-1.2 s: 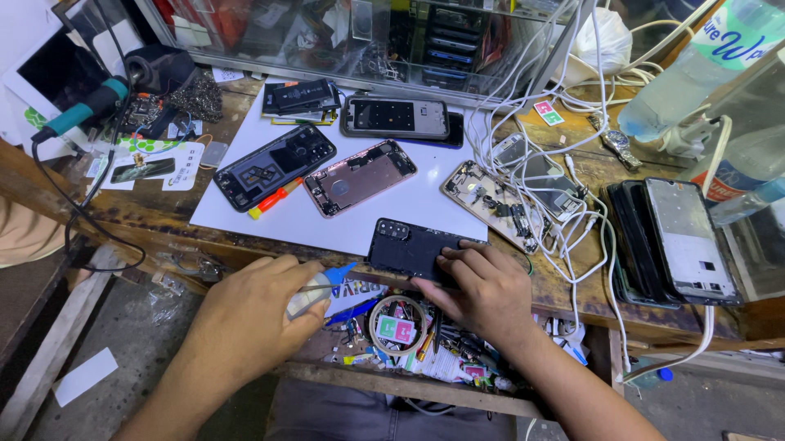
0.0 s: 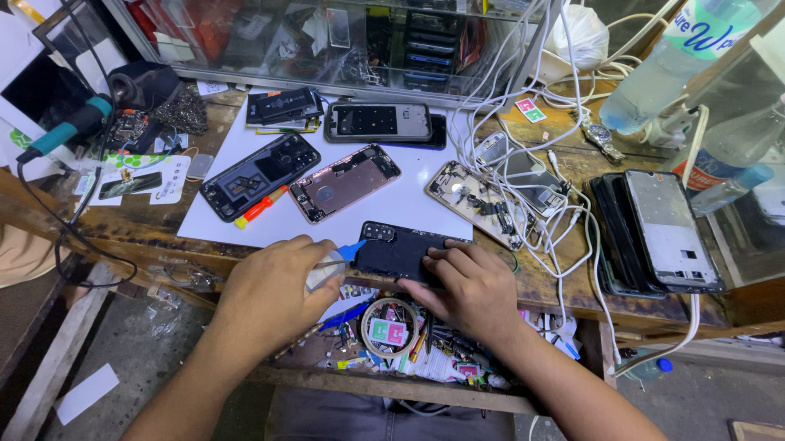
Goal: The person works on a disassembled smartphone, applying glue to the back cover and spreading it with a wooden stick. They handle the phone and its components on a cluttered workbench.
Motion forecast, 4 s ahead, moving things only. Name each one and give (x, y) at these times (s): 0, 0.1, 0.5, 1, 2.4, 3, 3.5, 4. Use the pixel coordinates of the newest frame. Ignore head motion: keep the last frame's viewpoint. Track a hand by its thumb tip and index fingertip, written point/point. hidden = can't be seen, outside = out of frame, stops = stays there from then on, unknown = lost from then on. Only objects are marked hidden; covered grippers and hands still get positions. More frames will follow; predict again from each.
small glue bottle with blue nozzle: (326, 271) (326, 270) (340, 272) (366, 256) (203, 130) (202, 115) (212, 108) (212, 108)
thin flat spreading stick: (330, 263) (329, 264) (342, 267) (370, 251) (159, 116) (178, 105) (271, 144) (371, 187)
left hand: (339, 280)/(331, 250) (337, 281)/(329, 253) (351, 283)/(345, 259) (378, 268)/(369, 237) (208, 138)/(179, 119) (217, 116)/(186, 108) (368, 171)/(383, 183) (382, 186)/(389, 199)
right hand: (408, 282)/(430, 263) (408, 282)/(430, 264) (408, 283)/(430, 263) (409, 283)/(430, 265) (409, 281)/(431, 260) (410, 279)/(426, 248) (404, 279)/(418, 246) (403, 276)/(418, 241)

